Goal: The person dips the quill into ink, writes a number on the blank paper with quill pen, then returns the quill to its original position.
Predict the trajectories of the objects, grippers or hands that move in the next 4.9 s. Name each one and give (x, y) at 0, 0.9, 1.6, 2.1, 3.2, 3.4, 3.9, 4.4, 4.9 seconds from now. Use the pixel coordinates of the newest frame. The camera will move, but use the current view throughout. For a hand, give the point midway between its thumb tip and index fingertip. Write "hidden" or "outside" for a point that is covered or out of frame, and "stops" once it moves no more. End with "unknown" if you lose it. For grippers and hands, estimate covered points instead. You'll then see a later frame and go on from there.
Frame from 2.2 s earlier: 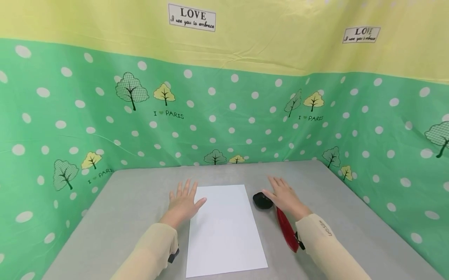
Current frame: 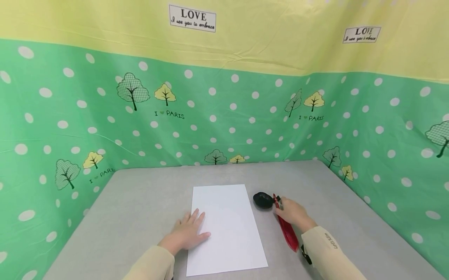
red feather quill pen: (284, 223) (284, 223) (284, 224) (285, 222) (284, 219) (284, 219) (281, 217) (267, 207) (267, 204)
left hand: (203, 225) (209, 233) unknown
right hand: (276, 212) (275, 215) (275, 214) (277, 212) (274, 202) (275, 203) (275, 202) stops

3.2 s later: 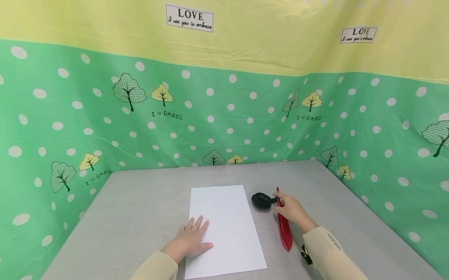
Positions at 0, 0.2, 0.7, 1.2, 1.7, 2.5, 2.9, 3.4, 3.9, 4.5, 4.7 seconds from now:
red feather quill pen: (283, 220) (282, 219) (280, 217) (266, 207) (266, 205) (283, 183) (285, 183) (287, 186) (287, 189) stops
right hand: (273, 203) (273, 204) (274, 202) (276, 200) (277, 201) (274, 192) (272, 194) (271, 194) (272, 197) stops

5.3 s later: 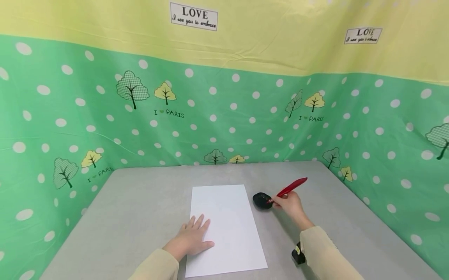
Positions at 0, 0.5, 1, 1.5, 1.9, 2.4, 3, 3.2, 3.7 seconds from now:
red feather quill pen: (288, 189) (283, 184) (274, 181) (263, 180) (257, 180) (251, 179) (247, 180) (245, 181) (241, 182)
right hand: (274, 198) (270, 192) (262, 189) (251, 187) (244, 187) (239, 187) (234, 187) (233, 188) (229, 189)

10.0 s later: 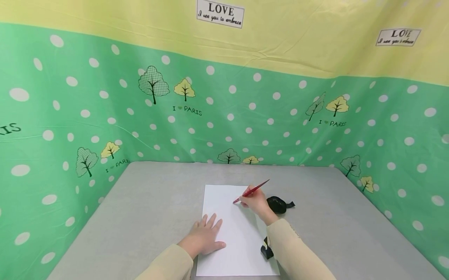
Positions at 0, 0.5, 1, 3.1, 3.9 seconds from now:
right hand: (239, 198) (239, 200) (239, 201) (239, 207) (239, 209)

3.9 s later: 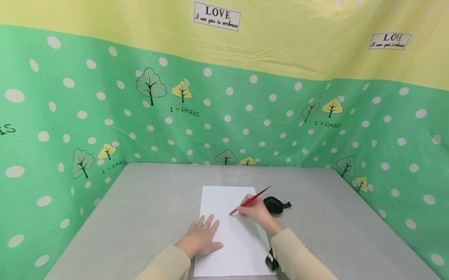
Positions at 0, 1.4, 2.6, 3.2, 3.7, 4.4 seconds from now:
red feather quill pen: (250, 200) (251, 203) (251, 207) (251, 208) (252, 210) (253, 213)
right hand: (237, 209) (237, 212) (238, 219) (239, 220) (239, 222) (240, 225)

